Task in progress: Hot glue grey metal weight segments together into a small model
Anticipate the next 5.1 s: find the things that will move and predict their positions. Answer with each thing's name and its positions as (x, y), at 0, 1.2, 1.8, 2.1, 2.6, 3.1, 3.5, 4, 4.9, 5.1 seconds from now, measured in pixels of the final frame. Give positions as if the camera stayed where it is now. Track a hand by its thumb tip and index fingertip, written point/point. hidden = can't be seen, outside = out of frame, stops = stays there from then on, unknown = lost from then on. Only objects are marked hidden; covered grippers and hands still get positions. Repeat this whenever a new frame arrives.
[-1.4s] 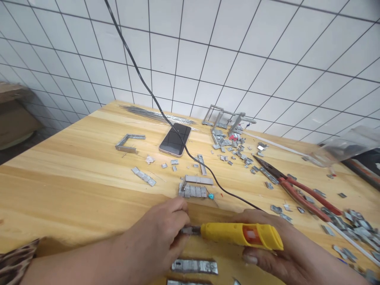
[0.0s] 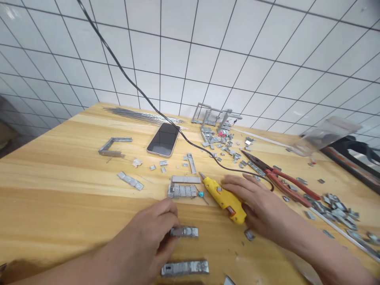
yellow hot glue gun: (224, 199) (228, 191) stops
left hand: (169, 229)/(177, 242) (170, 232)/(175, 245) (170, 233)/(176, 246) (170, 236)/(179, 244) (172, 231)/(177, 244) (170, 235)/(177, 248) (171, 236)/(176, 252) (170, 237)/(174, 253) (164, 238)/(173, 247) (165, 234)/(167, 250)
right hand: (249, 203)/(220, 188) (192, 229)/(189, 240) (191, 229)/(188, 241) (195, 233)/(185, 232) (191, 230)/(187, 236) (192, 234)/(186, 241) (192, 235)/(188, 242) (192, 234)/(188, 244) (199, 237)/(193, 241) (198, 235)/(192, 240)

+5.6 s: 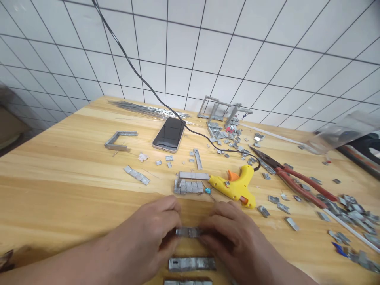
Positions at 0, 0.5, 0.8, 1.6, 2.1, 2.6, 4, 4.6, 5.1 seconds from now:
small grey metal weight segment: (292, 224) (292, 224) (292, 224) (292, 224) (292, 224) (292, 224) (292, 224) (294, 218) (299, 221)
left hand: (172, 231)/(175, 244) (173, 229)/(177, 240) (173, 228)/(178, 241) (173, 228)/(174, 242) (171, 233)/(172, 246) (169, 234)/(179, 238) (177, 227)/(179, 239) (184, 232)/(181, 236) (184, 233)/(180, 235)
right hand: (205, 230)/(199, 237) (206, 237)/(199, 237) (201, 231)/(199, 238) (201, 231)/(200, 240) (209, 243)/(208, 245) (210, 238)/(210, 245) (230, 227)/(227, 231) (305, 229)/(302, 229) (306, 223)/(300, 231)

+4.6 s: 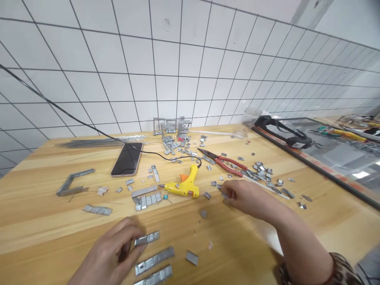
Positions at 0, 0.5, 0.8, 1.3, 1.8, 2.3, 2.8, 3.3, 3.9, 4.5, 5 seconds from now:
small grey metal weight segment: (225, 195) (227, 195) (226, 200) (221, 204) (166, 229) (158, 239) (157, 236) (157, 238) (150, 234) (162, 230) (164, 237)
left hand: (145, 243)/(144, 247) (145, 244)/(143, 247) (145, 242)/(144, 244) (146, 242)/(147, 240) (142, 244)/(147, 247) (152, 246)/(156, 255) (157, 248)/(158, 253) (153, 249)/(152, 250) (151, 240)/(147, 238) (141, 242)/(148, 230) (132, 253)/(137, 254)
right hand: (231, 199)/(229, 200) (231, 195)/(229, 202) (229, 193)/(228, 197) (225, 207)/(223, 208) (168, 233)/(155, 231) (153, 261)/(155, 241) (157, 248)/(148, 233) (161, 243)/(147, 218) (158, 237)/(149, 237) (167, 229)/(158, 232) (170, 232)/(164, 240)

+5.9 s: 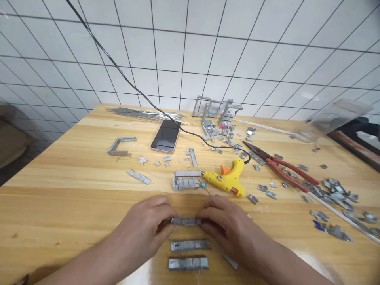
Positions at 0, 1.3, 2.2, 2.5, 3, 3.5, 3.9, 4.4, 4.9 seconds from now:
yellow hot glue gun: (228, 180) (228, 180) (228, 180) (228, 180) (228, 180) (227, 181) (227, 186) (226, 194) (242, 195)
right hand: (203, 219)/(198, 226) (209, 217)/(203, 221) (205, 220)/(200, 223) (204, 219)/(200, 223) (208, 224)/(199, 220) (230, 189)/(223, 179) (244, 197)/(225, 179) (246, 196)/(224, 182) (248, 197)/(239, 194)

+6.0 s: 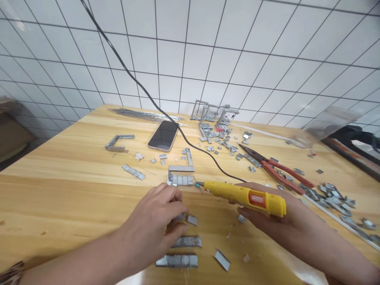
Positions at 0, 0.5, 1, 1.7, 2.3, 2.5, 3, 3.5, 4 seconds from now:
yellow hot glue gun: (245, 197) (249, 192) (239, 209) (241, 206) (260, 199) (268, 206) (257, 217) (256, 220) (258, 222)
small grey metal weight segment: (192, 220) (196, 213) (205, 225) (203, 222) (187, 206) (188, 207) stops
left hand: (179, 218)/(191, 221) (191, 214)/(196, 217) (213, 236)/(208, 223) (210, 235)/(210, 220) (185, 212)/(188, 204) (185, 210)/(189, 207) (184, 209)/(190, 207) (185, 209)/(190, 211) (183, 210)/(190, 211)
right hand: (240, 205)/(238, 208) (242, 204)/(240, 206) (216, 215)/(214, 199) (213, 214)/(214, 201) (239, 209)/(234, 190) (247, 219)/(238, 196) (244, 230)/(236, 215) (241, 228)/(238, 221) (239, 226)/(237, 221)

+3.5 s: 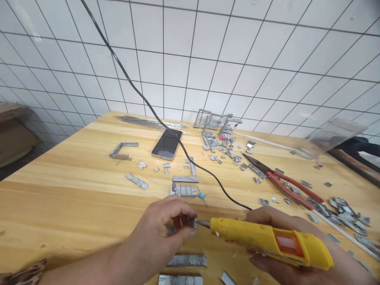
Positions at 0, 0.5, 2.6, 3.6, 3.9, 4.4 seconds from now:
yellow hot glue gun: (267, 240) (270, 243) (281, 230) (226, 188) (228, 184) (228, 184)
small grey metal weight segment: (194, 222) (194, 223) (194, 220) (199, 234) (199, 233) (197, 232)
left hand: (190, 224)/(196, 226) (188, 225)/(195, 226) (188, 226)/(192, 218) (192, 244)/(198, 239) (199, 246)/(195, 235) (206, 251)/(196, 232)
right hand: (250, 248)/(247, 240) (248, 246)/(247, 239) (256, 234)/(254, 224) (245, 182)/(225, 176) (220, 225)/(216, 223) (202, 250)/(203, 235)

